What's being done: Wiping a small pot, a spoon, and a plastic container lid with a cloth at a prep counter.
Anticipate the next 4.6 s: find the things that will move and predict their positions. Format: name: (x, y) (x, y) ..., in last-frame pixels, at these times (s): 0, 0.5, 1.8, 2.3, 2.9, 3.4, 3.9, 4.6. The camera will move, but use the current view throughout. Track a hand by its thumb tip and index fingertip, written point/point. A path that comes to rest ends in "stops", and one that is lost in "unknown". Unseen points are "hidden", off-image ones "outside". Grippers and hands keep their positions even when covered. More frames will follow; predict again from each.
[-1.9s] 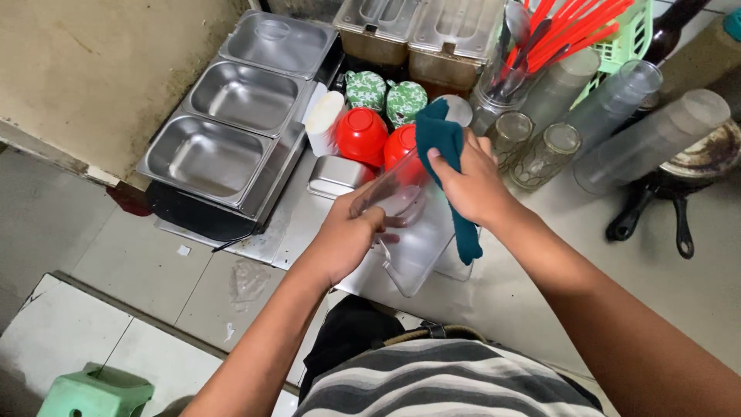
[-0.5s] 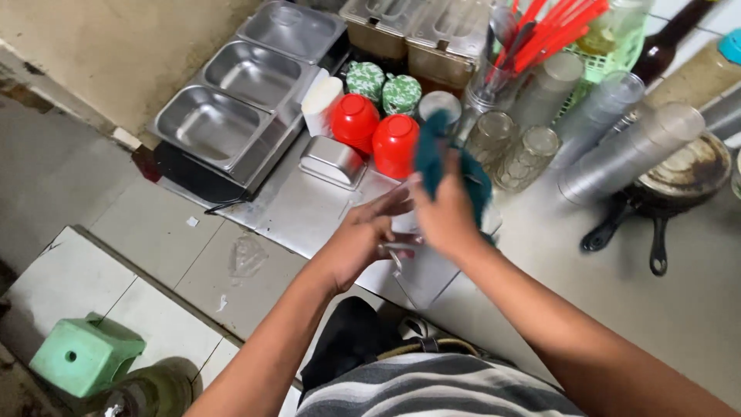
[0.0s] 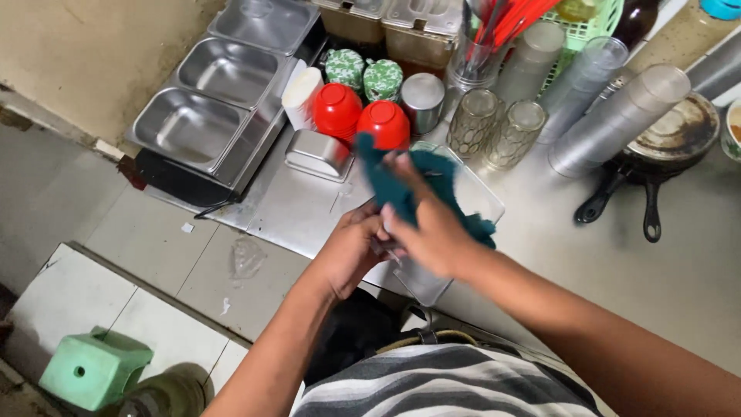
clear plastic container lid: (419, 232) (408, 204) (330, 166) (307, 170) (308, 179) (301, 182) (290, 172) (310, 152)
dark teal cloth: (419, 185) (399, 177) (315, 165) (305, 160) (352, 152) (341, 164) (333, 168) (276, 150)
left hand: (386, 225)/(402, 203) (369, 215)/(383, 185) (281, 147)/(315, 143) (257, 144)/(297, 145) (268, 137)/(306, 138) (281, 147)/(306, 150) (250, 141)/(285, 141) (250, 130)/(289, 133)
right hand: (386, 213)/(399, 158) (374, 222)/(377, 167) (285, 187)/(321, 155) (275, 178)/(301, 143) (315, 152)/(339, 151) (322, 144)/(322, 150) (300, 185)/(320, 177) (239, 182)/(265, 138)

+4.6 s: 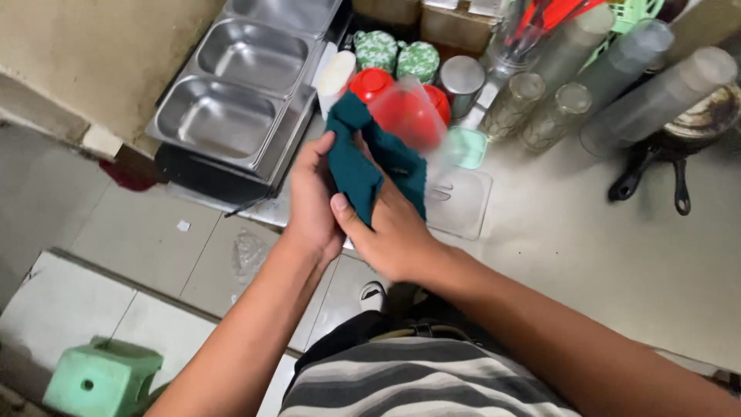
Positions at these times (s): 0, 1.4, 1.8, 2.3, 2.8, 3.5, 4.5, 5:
clear plastic container lid: (388, 156) (379, 190) (387, 195) (388, 188) (362, 171) (382, 215) (374, 215) (371, 216)
dark teal cloth: (370, 160) (420, 163) (380, 163) (426, 161) (414, 135) (388, 134) (368, 102) (349, 143)
left hand: (324, 136)/(357, 135) (342, 156)/(362, 154) (326, 155)/(367, 157) (354, 136)/(366, 145) (299, 135)/(325, 166) (344, 145)/(370, 187) (303, 128)/(365, 173) (296, 128)/(365, 169)
right hand: (338, 201)/(349, 146) (422, 137)/(415, 163) (350, 193)/(357, 176) (400, 157)/(409, 139) (402, 170)/(414, 156) (365, 131)/(378, 123) (345, 129)/(357, 141) (352, 160)/(361, 136)

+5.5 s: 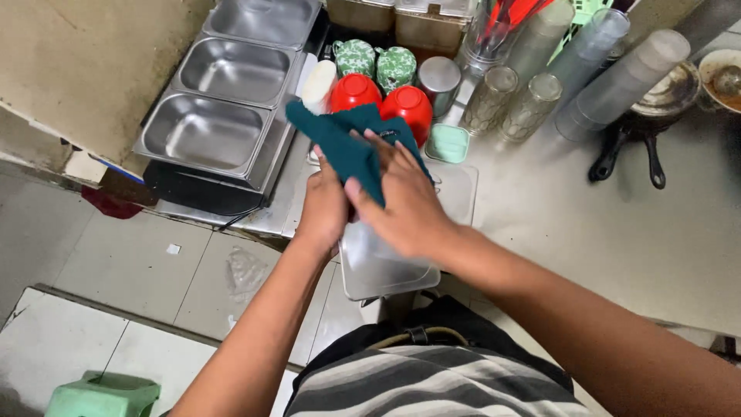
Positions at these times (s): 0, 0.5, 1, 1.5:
clear plastic container lid: (384, 218) (372, 219) (353, 190) (365, 197)
dark teal cloth: (353, 141) (376, 142) (391, 162) (407, 175)
left hand: (319, 148)/(362, 176) (314, 154)/(345, 193) (289, 139)/(320, 172) (307, 149)/(334, 180)
right hand: (355, 177)/(365, 161) (374, 160)/(376, 170) (381, 162)/(374, 174) (404, 154)/(378, 169)

